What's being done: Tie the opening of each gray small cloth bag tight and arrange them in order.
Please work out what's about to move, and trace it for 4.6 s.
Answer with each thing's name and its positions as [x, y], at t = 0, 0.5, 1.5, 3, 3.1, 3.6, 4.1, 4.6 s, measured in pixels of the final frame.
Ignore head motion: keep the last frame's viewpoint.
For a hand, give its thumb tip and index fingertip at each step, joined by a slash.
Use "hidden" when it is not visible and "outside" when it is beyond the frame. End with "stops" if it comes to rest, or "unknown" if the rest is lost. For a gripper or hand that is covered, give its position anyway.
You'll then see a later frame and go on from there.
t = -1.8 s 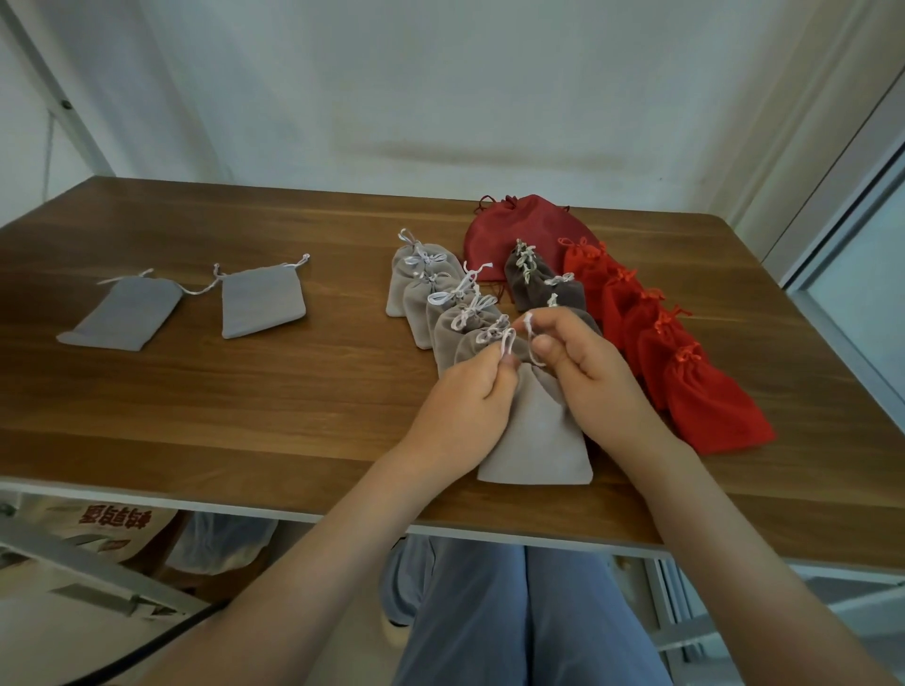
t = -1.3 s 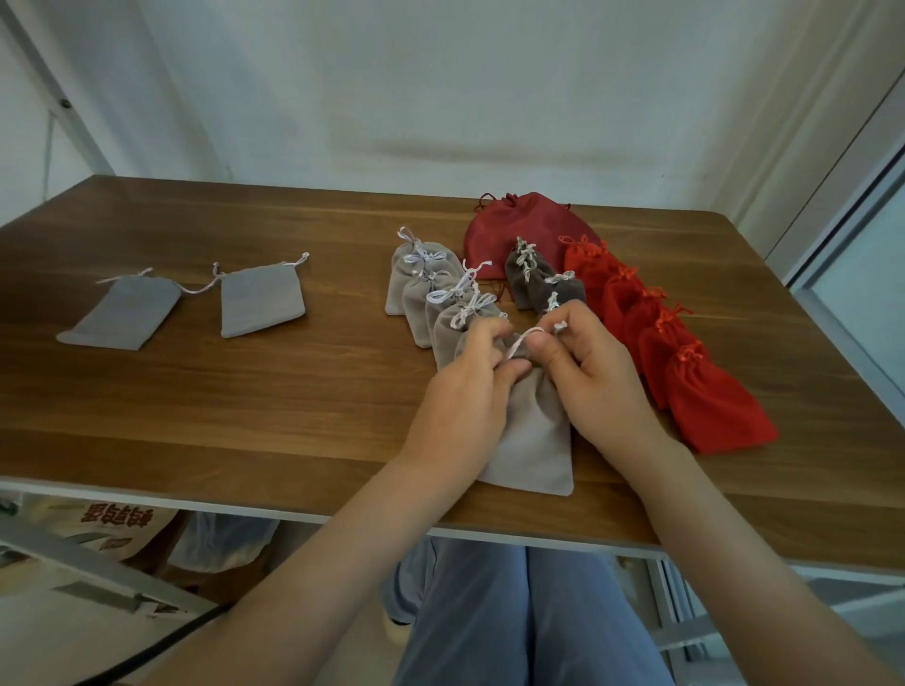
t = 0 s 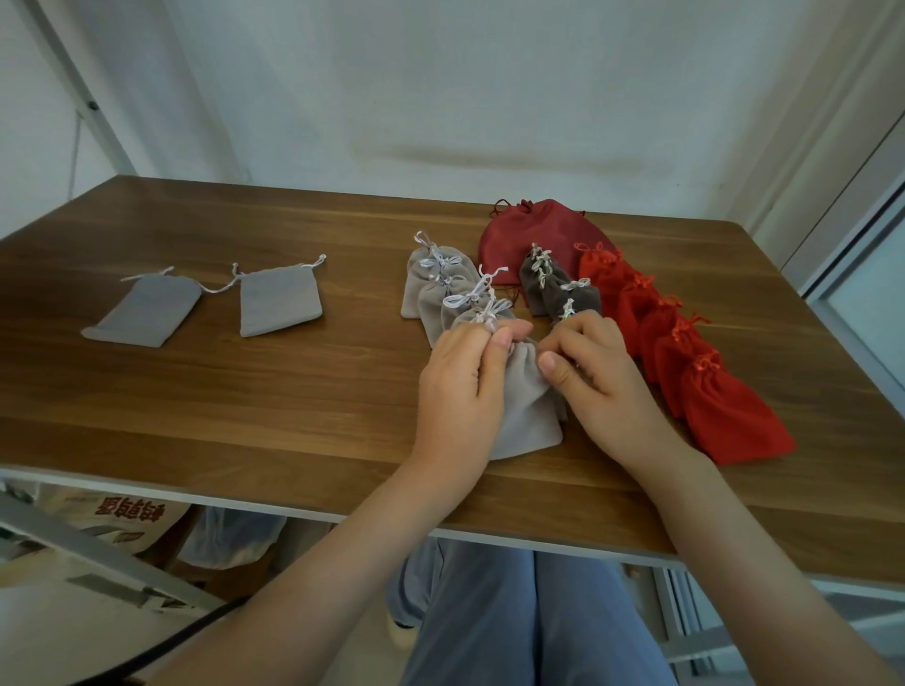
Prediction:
gray drawstring cloth bag: [520, 405] [517, 408] [540, 430] [548, 435] [549, 435] [530, 429] stops
left hand: [498, 328]/[523, 326] [499, 330]/[488, 281] [517, 349]/[538, 332] [527, 343]/[542, 313] [529, 343]/[541, 311] [519, 341]/[539, 339] [520, 338]/[531, 338] [520, 335]/[541, 335]
right hand: [542, 347]/[530, 362] [548, 349]/[538, 369] [532, 354]/[519, 344] [540, 339]/[524, 346] [539, 340]/[526, 346] [546, 336]/[541, 340] [531, 352]/[524, 357] [527, 352]/[518, 373]

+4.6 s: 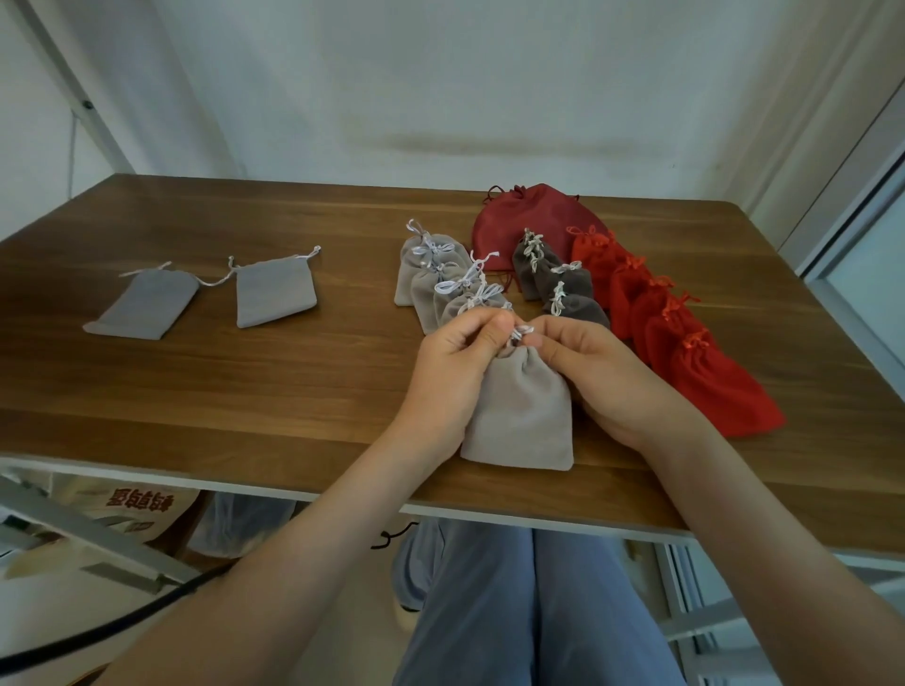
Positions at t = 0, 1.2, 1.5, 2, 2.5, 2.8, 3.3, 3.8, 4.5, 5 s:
gray drawstring cloth bag: [519, 412] [523, 426] [512, 429] [510, 426] [517, 407] [519, 404] [525, 399] [520, 398] [528, 408] [528, 408]
gray drawstring cloth bag: [274, 290] [274, 290] [274, 290] [274, 290] [274, 290] [274, 290] [274, 290] [274, 290] [280, 291] [359, 309]
left hand: [509, 317]/[529, 317] [493, 349]/[492, 362] [492, 355]/[494, 331] [489, 344]/[473, 338] [473, 343]/[470, 364] [471, 347]/[462, 370] [489, 349]/[480, 336] [453, 334]/[458, 326] [324, 296]/[321, 296] [368, 271]/[373, 280]
right hand: [517, 334]/[508, 355] [503, 349]/[488, 347] [504, 350]/[504, 362] [505, 345]/[496, 360] [522, 337]/[519, 353] [519, 330]/[513, 329] [510, 353]/[521, 298] [521, 336]/[528, 289] [394, 317]/[382, 297] [382, 281]/[364, 262]

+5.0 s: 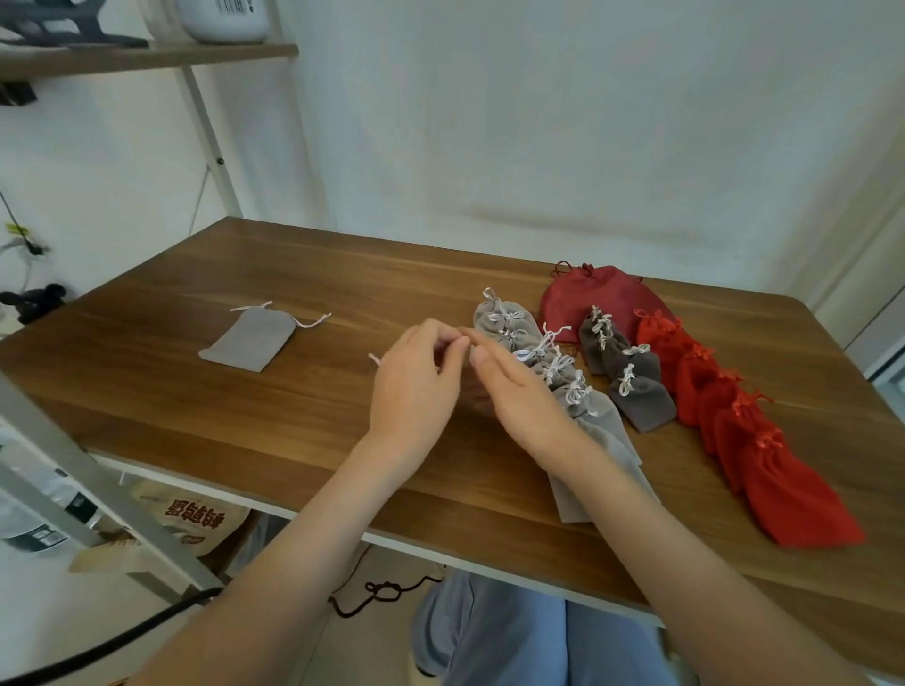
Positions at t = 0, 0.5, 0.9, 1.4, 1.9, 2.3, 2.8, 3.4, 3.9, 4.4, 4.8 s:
gray drawstring cloth bag: [460, 375] [518, 388] [558, 431] [595, 428] [609, 417] [587, 433] [592, 440] [591, 447] [593, 444] [615, 464] [594, 421]
left hand: [461, 338]/[463, 345] [460, 312]/[474, 276] [528, 331]/[498, 392] [514, 346]/[492, 385] [552, 343]/[561, 377] [545, 346]/[549, 361] [563, 357]/[575, 376] [561, 362]/[573, 379] [565, 364]/[578, 362] [603, 398]/[616, 401] [565, 355]/[579, 353]
right hand: [472, 348]/[454, 327] [532, 350]/[533, 292] [589, 364]/[567, 353] [666, 359]/[656, 377] [597, 341]/[569, 343] [555, 367]/[553, 364] [573, 356]/[575, 360] [572, 357]/[570, 364] [568, 354]/[570, 353] [578, 359]/[577, 374] [573, 358]/[558, 347]

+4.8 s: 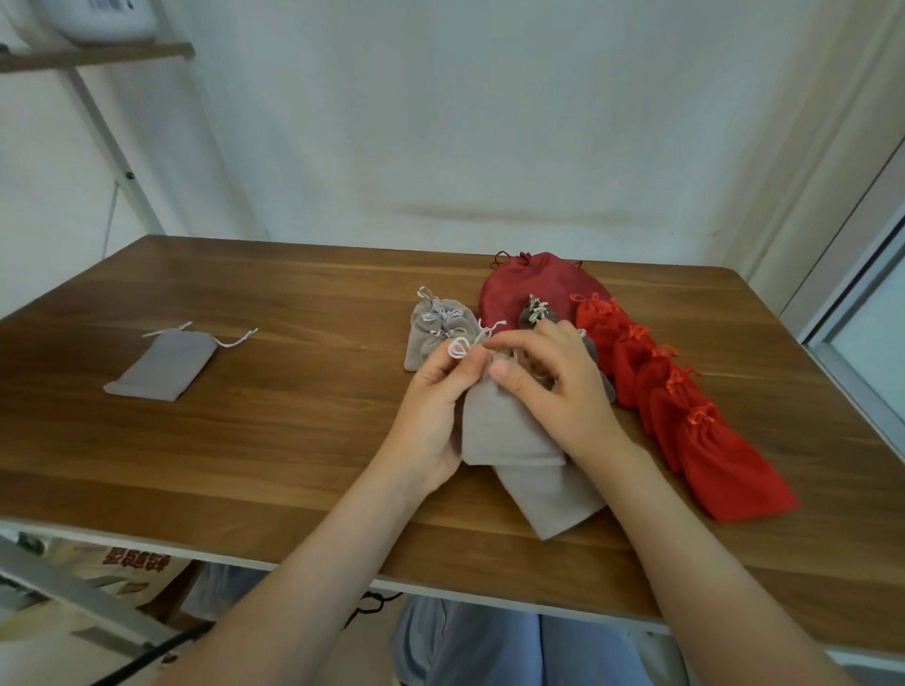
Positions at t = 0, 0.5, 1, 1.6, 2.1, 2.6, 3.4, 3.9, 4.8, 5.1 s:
gray drawstring cloth bag: [506, 420] [502, 426] [512, 431] [506, 429] [511, 428] [509, 432] [509, 436] [506, 426] [491, 438] [481, 436]
left hand: [487, 351]/[503, 347] [479, 341]/[496, 359] [485, 360]/[486, 356] [484, 360]/[495, 374] [495, 367]/[507, 373] [484, 355]/[499, 370] [494, 362]/[508, 378] [480, 357]/[495, 374] [484, 357]/[498, 369] [483, 378]/[487, 376]
right hand: [494, 353]/[483, 343] [474, 381]/[502, 387] [517, 344]/[537, 381] [500, 368]/[484, 378] [510, 370]/[496, 339] [509, 352]/[486, 346] [522, 358]/[501, 359] [497, 359]/[491, 350] [488, 377]/[472, 383] [479, 376]/[474, 389]

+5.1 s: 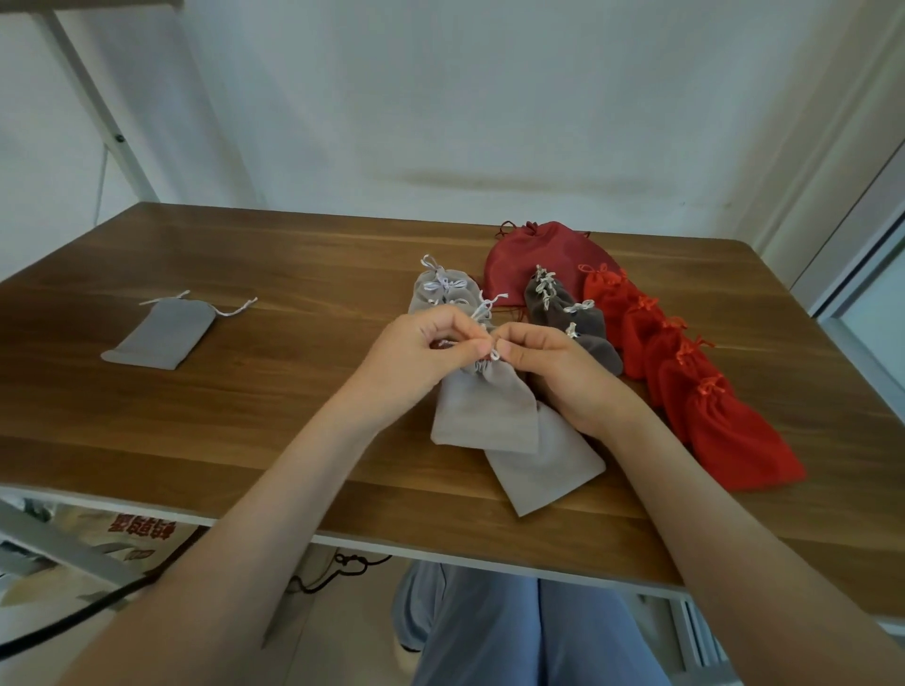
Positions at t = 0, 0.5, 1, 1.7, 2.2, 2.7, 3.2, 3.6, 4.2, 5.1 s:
gray drawstring cloth bag: [546, 461] [546, 461] [546, 461] [546, 461] [546, 461] [546, 461] [546, 461] [546, 461] [546, 461] [515, 380]
gray drawstring cloth bag: [486, 406] [489, 404] [490, 408] [488, 406] [485, 406] [482, 406] [481, 407] [480, 404] [456, 373] [469, 419]
left hand: [489, 347]/[493, 345] [473, 338]/[474, 356] [472, 332]/[474, 350] [472, 327]/[470, 353] [469, 325]/[469, 351] [474, 324]/[462, 322] [469, 317]/[461, 321] [461, 321]/[466, 323] [420, 304]/[419, 325] [437, 346]/[434, 370]
right hand: [486, 345]/[480, 359] [498, 331]/[497, 358] [487, 337]/[484, 359] [485, 338]/[462, 350] [486, 339]/[481, 344] [490, 332]/[488, 344] [488, 332]/[480, 345] [502, 325]/[499, 343] [471, 365]/[473, 300] [488, 367]/[500, 309]

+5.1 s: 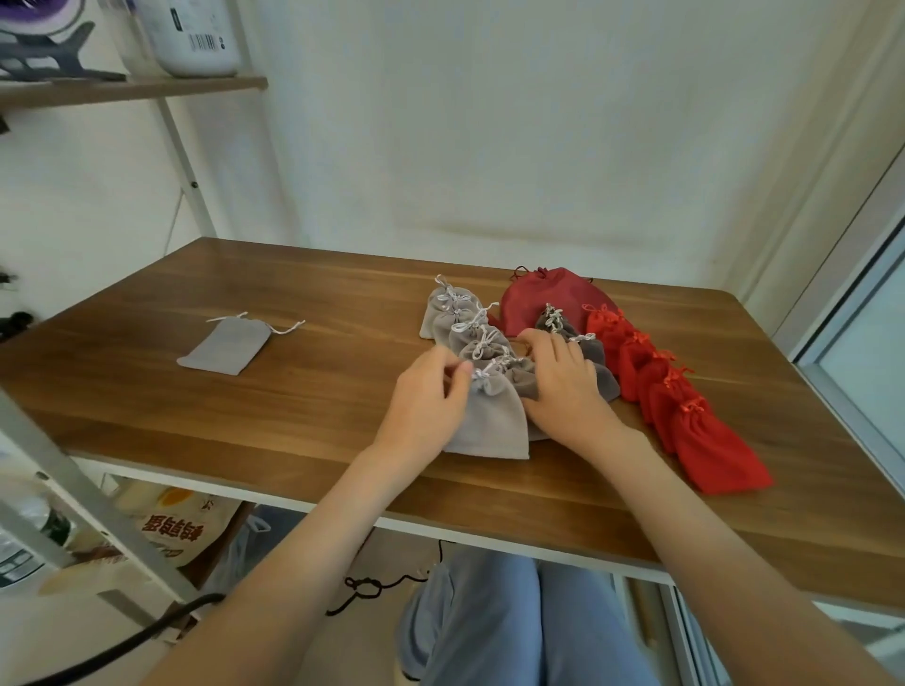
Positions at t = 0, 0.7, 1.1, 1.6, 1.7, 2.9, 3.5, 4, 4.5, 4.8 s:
gray drawstring cloth bag: [491, 419] [546, 430] [538, 432] stops
small gray drawstring cloth bag: [228, 345] [228, 345] [228, 345] [225, 344] [228, 347] [467, 366] [472, 343] [466, 367] [460, 376] [456, 380]
left hand: [465, 361]/[462, 380] [514, 379]/[506, 398] [490, 352]/[473, 368] [277, 364]/[257, 341] [259, 357]/[243, 341] [430, 306]/[420, 351] [425, 307]/[436, 337] [438, 311]/[445, 322] [433, 313]/[443, 329] [430, 310]/[439, 320]
right hand: [504, 384]/[516, 336] [558, 347]/[551, 338] [532, 350]/[530, 316] [360, 347]/[355, 324] [354, 351]/[350, 331] [487, 319]/[479, 329] [493, 297]/[481, 288] [449, 339]/[439, 332] [446, 338]/[438, 337] [441, 348]/[433, 344]

